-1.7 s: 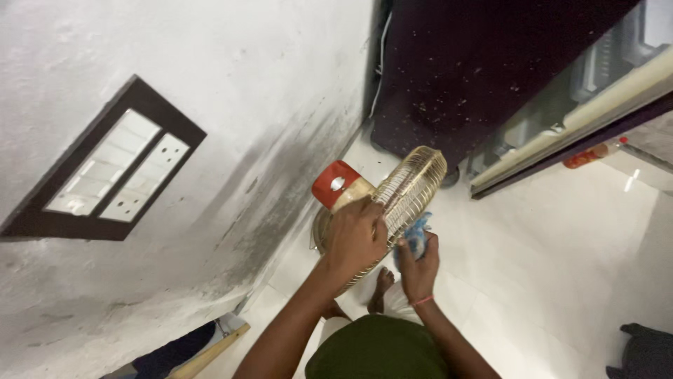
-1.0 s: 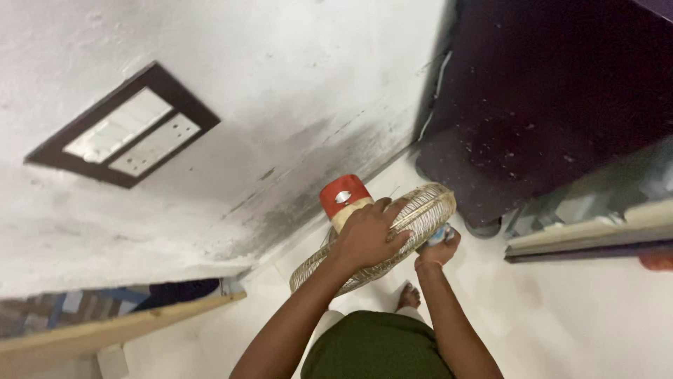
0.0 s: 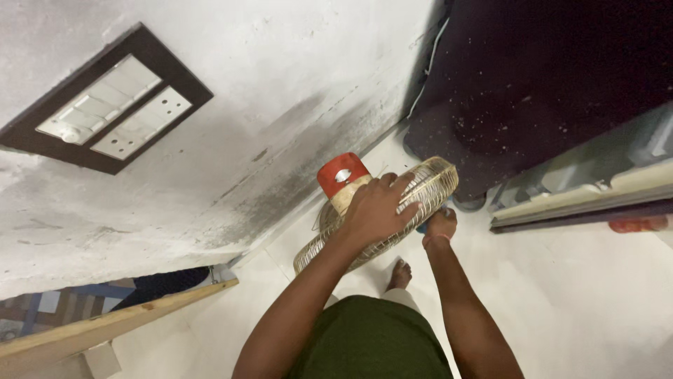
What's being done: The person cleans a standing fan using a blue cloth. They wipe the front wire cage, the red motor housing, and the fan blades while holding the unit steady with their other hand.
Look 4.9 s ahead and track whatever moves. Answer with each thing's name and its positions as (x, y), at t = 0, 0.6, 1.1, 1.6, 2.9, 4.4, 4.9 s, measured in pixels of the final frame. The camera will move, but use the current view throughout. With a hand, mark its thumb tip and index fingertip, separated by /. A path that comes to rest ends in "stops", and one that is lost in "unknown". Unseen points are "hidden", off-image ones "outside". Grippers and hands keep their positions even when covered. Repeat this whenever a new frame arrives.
blue checked cloth: (430, 220) (431, 198) (421, 203) (441, 176) (404, 226) (438, 191) (451, 174)
right hand: (438, 206)/(438, 205) (442, 188)/(443, 193) (417, 207)/(424, 206) (446, 168)/(447, 166) (406, 224)/(409, 220) (435, 196)/(439, 198) (461, 168)/(462, 172)

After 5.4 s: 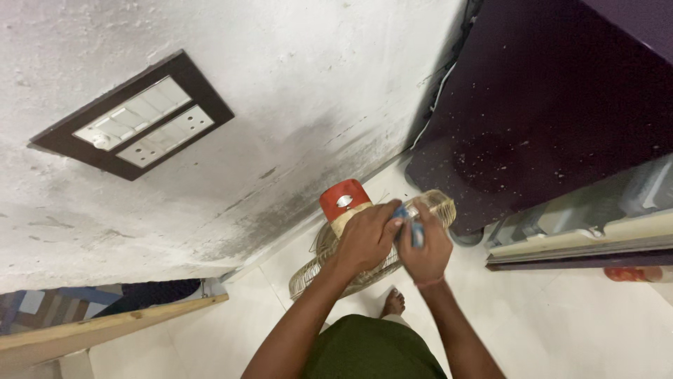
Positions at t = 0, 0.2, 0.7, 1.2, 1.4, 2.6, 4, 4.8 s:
standing fan with wire cage and red motor: (368, 237) (363, 240) (357, 237) (362, 239) (364, 242) (349, 249) (366, 238) (369, 235)
blue checked cloth: (410, 222) (410, 210) (405, 235) (390, 258) (411, 230) (396, 268) (449, 225) (432, 241)
left hand: (398, 218)/(396, 202) (402, 224)/(393, 194) (398, 239)/(407, 191) (395, 226)/(403, 196) (404, 240)/(406, 212) (362, 265)/(370, 231) (422, 236)/(417, 204) (426, 230)/(419, 201)
right hand: (404, 223)/(413, 208) (417, 198)/(420, 187) (396, 233)/(400, 228) (385, 246)/(388, 237) (415, 222)/(417, 212) (389, 264)/(399, 258) (444, 233)/(451, 227) (442, 238)/(441, 236)

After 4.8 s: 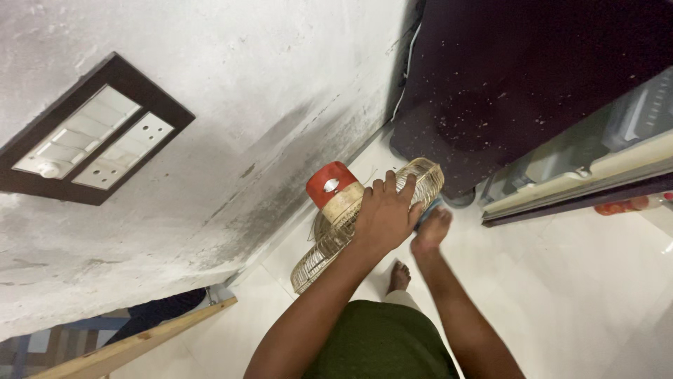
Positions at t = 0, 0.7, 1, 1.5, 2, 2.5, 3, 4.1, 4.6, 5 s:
standing fan with wire cage and red motor: (362, 219) (364, 218) (364, 218) (366, 219) (367, 220) (368, 216) (377, 208) (372, 216) (341, 218) (344, 225)
blue checked cloth: (429, 212) (414, 225) (421, 217) (429, 203) (428, 204) (434, 169) (436, 172) (442, 176) (388, 216) (380, 223)
left hand: (419, 205)/(408, 176) (418, 206)/(406, 175) (416, 206)/(405, 177) (418, 205)/(405, 175) (410, 212)/(399, 181) (407, 212)/(397, 182) (412, 209)/(400, 179) (376, 237)/(360, 206) (349, 238)/(336, 213) (353, 250)/(340, 218)
right hand: (439, 207)/(437, 205) (421, 223)/(418, 219) (432, 207)/(427, 204) (436, 204)/(438, 195) (425, 206)/(429, 204) (437, 169)/(438, 167) (440, 168)/(436, 166) (447, 180)/(448, 178) (391, 233)/(391, 229) (375, 238)/(379, 232)

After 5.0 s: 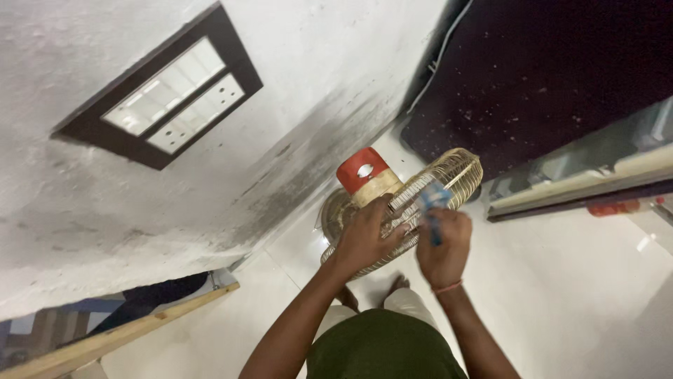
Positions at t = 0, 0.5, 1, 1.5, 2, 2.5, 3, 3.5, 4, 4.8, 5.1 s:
standing fan with wire cage and red motor: (395, 205) (410, 214) (411, 219) (386, 226) (392, 234) (387, 229) (391, 226) (401, 213) (392, 193) (403, 193) (405, 193)
blue checked cloth: (434, 206) (463, 218) (459, 207) (447, 196) (458, 209) (412, 225) (417, 213) (430, 189) (427, 153) (396, 226) (388, 225)
left hand: (405, 230)/(389, 198) (413, 225)/(395, 196) (415, 226)/(392, 201) (412, 246)/(384, 220) (383, 222)/(385, 216) (347, 184)/(351, 174) (349, 187)/(345, 167) (347, 205)/(337, 187) (359, 235)/(341, 218) (369, 184)/(371, 180) (426, 151)/(429, 129)
right hand: (427, 221)/(433, 215) (455, 224)/(461, 222) (439, 215)/(469, 199) (409, 214)/(457, 192) (415, 229)/(460, 210) (361, 255)/(396, 231) (380, 245)/(396, 222) (419, 231)/(430, 201) (426, 194)/(431, 161) (403, 236)/(409, 220) (377, 252)/(372, 230)

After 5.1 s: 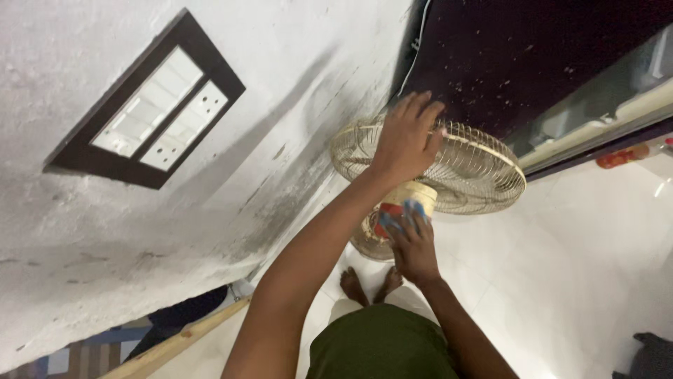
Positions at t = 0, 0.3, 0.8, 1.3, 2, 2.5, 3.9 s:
standing fan with wire cage and red motor: (421, 179) (421, 175) (423, 170) (418, 174) (433, 179) stops
blue checked cloth: (405, 214) (419, 197) (392, 208) (381, 217) (395, 210) (391, 205) (377, 219)
left hand: (438, 132)/(439, 109) (436, 147)/(437, 119) (436, 142)/(435, 114) (437, 156)/(438, 130) (440, 149)/(443, 118) stops
right hand: (397, 242)/(389, 220) (412, 218)/(405, 197) (390, 228)/(389, 212) (379, 237)/(375, 225) (390, 224)/(385, 211) (404, 215)/(398, 199) (387, 229)/(384, 205)

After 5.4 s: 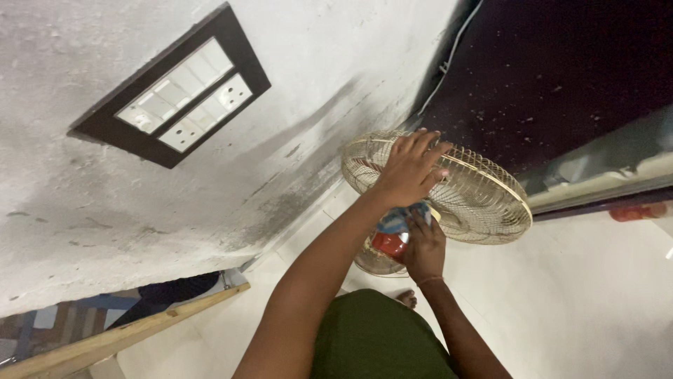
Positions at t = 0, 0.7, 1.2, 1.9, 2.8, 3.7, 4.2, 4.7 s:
blue checked cloth: (404, 218) (404, 218) (414, 227) (413, 224) (387, 222) (393, 243) (377, 238) (389, 223)
left hand: (446, 170)/(448, 143) (444, 169)/(445, 143) (440, 168)/(443, 140) (442, 171)/(445, 142) (434, 179)/(450, 145) (433, 180)/(451, 147) (432, 173)/(449, 138) (438, 176)/(455, 142)
right hand: (409, 240)/(408, 218) (399, 250)/(408, 219) (416, 244)/(418, 225) (409, 241)/(416, 227) (395, 235)/(393, 215) (409, 259)/(389, 242) (390, 252)/(377, 229) (393, 238)/(393, 212)

